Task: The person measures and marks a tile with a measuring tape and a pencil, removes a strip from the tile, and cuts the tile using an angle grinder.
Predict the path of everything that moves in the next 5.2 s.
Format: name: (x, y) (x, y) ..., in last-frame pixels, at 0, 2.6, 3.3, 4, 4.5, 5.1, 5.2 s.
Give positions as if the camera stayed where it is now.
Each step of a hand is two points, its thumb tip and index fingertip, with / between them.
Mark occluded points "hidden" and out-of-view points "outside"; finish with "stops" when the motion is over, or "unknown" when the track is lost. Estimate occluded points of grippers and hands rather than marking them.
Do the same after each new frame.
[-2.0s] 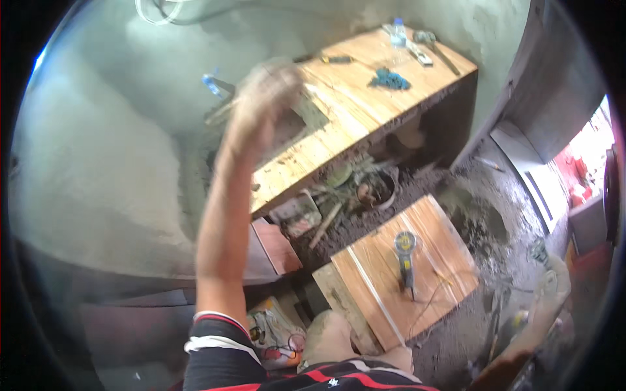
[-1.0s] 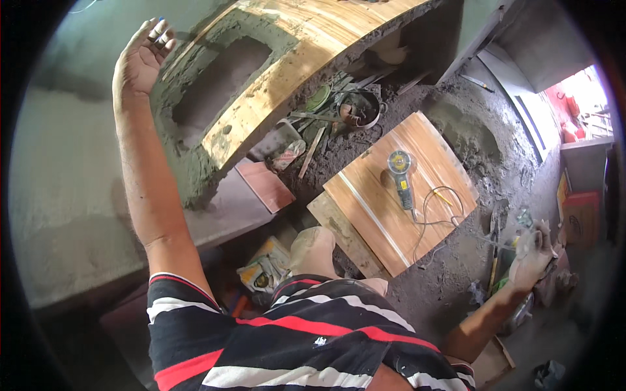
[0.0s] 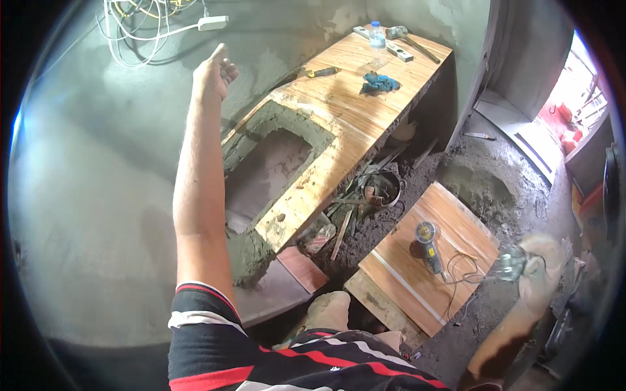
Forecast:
grinder power cord: (465, 274) (405, 257) stops
left hand: (224, 46)/(225, 54) (189, 66)/(197, 65) (374, 246)/(371, 237) (322, 298)/(322, 296) (357, 369)/(354, 367) (387, 300)/(383, 299) (395, 289)/(390, 289)
right hand: (526, 266)/(524, 250) (512, 191)/(519, 186) (467, 365)/(477, 361) (474, 362)/(482, 356) (507, 304)/(508, 302) (493, 291)/(493, 286) (475, 273)/(476, 266)

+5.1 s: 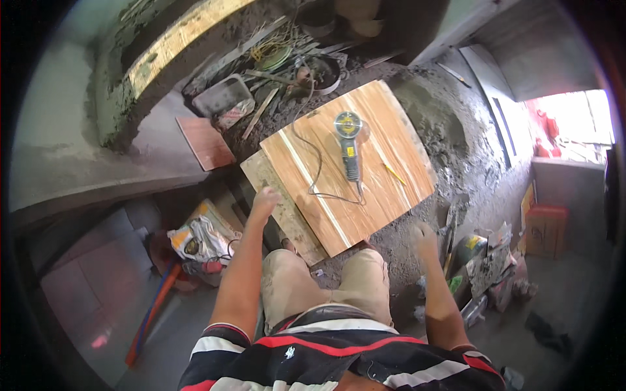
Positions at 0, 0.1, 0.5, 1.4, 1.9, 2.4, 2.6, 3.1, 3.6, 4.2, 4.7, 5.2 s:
grey angle grinder: (349, 143) (349, 143) (349, 144) (305, 170) (293, 180) (295, 180) (298, 180) (300, 184) (311, 184) (344, 180) (322, 171) (347, 164)
grinder power cord: (311, 149) (311, 149) (308, 143) (256, 200) (255, 196) (238, 159) (240, 157) (264, 170) (273, 170) (321, 171) (299, 144) (288, 161)
left hand: (282, 193)/(280, 191) (295, 183)/(291, 181) (322, 156)/(311, 157) (259, 186)/(259, 184) (253, 186)/(254, 183) (238, 163)/(244, 162) (240, 162)/(244, 162) (300, 180)/(301, 173) (279, 171)/(273, 173) (321, 185)/(315, 180) (334, 192)/(333, 174) (312, 169)/(297, 172)
right hand: (414, 230)/(416, 225) (397, 198)/(401, 192) (348, 164)/(367, 151) (310, 195)/(316, 188) (301, 205)/(306, 197) (303, 204)/(309, 196) (303, 206)/(309, 197) (310, 204)/(310, 199) (317, 212)/(319, 204) (347, 211)/(351, 197) (338, 205)/(342, 192) (348, 203)/(354, 189)

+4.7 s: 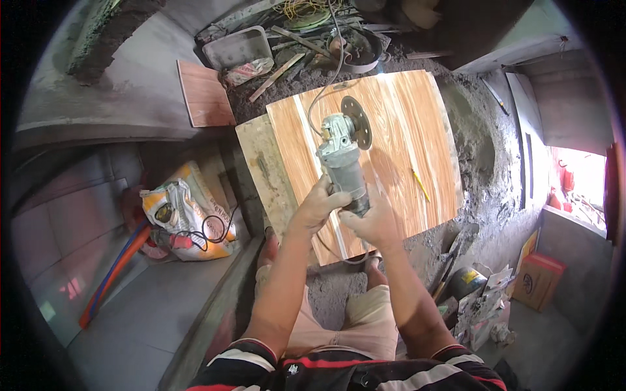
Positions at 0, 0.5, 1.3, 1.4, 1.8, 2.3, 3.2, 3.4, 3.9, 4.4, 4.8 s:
grey angle grinder: (343, 158) (389, 164) (398, 174) (409, 174) (469, 174) (477, 198) (385, 156) (362, 158) (335, 162) (317, 169) (307, 175)
grinder power cord: (313, 112) (290, 136) (327, 36) outside outside (338, 22) (177, 98) (204, 95) (198, 105) (223, 144) (223, 144)
left hand: (349, 194)/(351, 167) (319, 153)/(299, 153) (329, 47)/(297, 35) (338, 4)/outside outside outside (105, 10)/(105, 12) (108, 15)/(109, 15) (104, 13)/(101, 13) (289, 184)/(291, 179) (285, 182)/(303, 170)
right hand: (349, 212)/(357, 194) (365, 214)/(376, 194) (375, 223)/(387, 199) (385, 228)/(397, 205) (444, 236)/(451, 212) (453, 248)/(460, 228) (369, 226)/(378, 197) (348, 222)/(356, 195) (327, 223)/(336, 195) (312, 218)/(317, 203) (307, 213)/(308, 199)

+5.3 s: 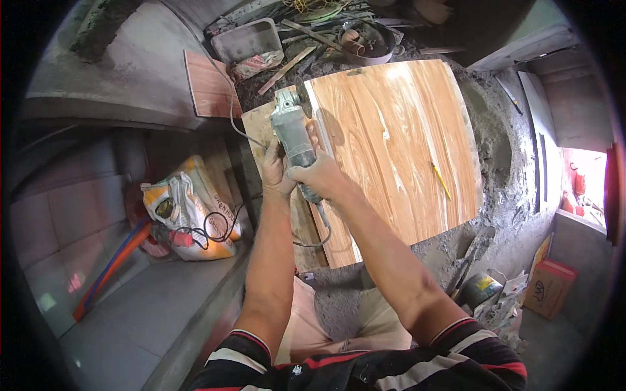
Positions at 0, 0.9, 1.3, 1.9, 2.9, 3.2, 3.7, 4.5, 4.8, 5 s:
grey angle grinder: (294, 137) (297, 117) (292, 101) stops
left hand: (272, 135)/(298, 123) (277, 113)/(302, 111) (305, 107)/(304, 111) (308, 104)/(306, 104) (309, 103)/(307, 106) (308, 103)/(307, 107) (308, 105)/(307, 108) (307, 104)/(300, 107) stops
right hand: (292, 173)/(311, 157) (297, 147)/(310, 139) (292, 131)/(309, 125) (291, 125)/(311, 124) (295, 125)/(309, 123) stops

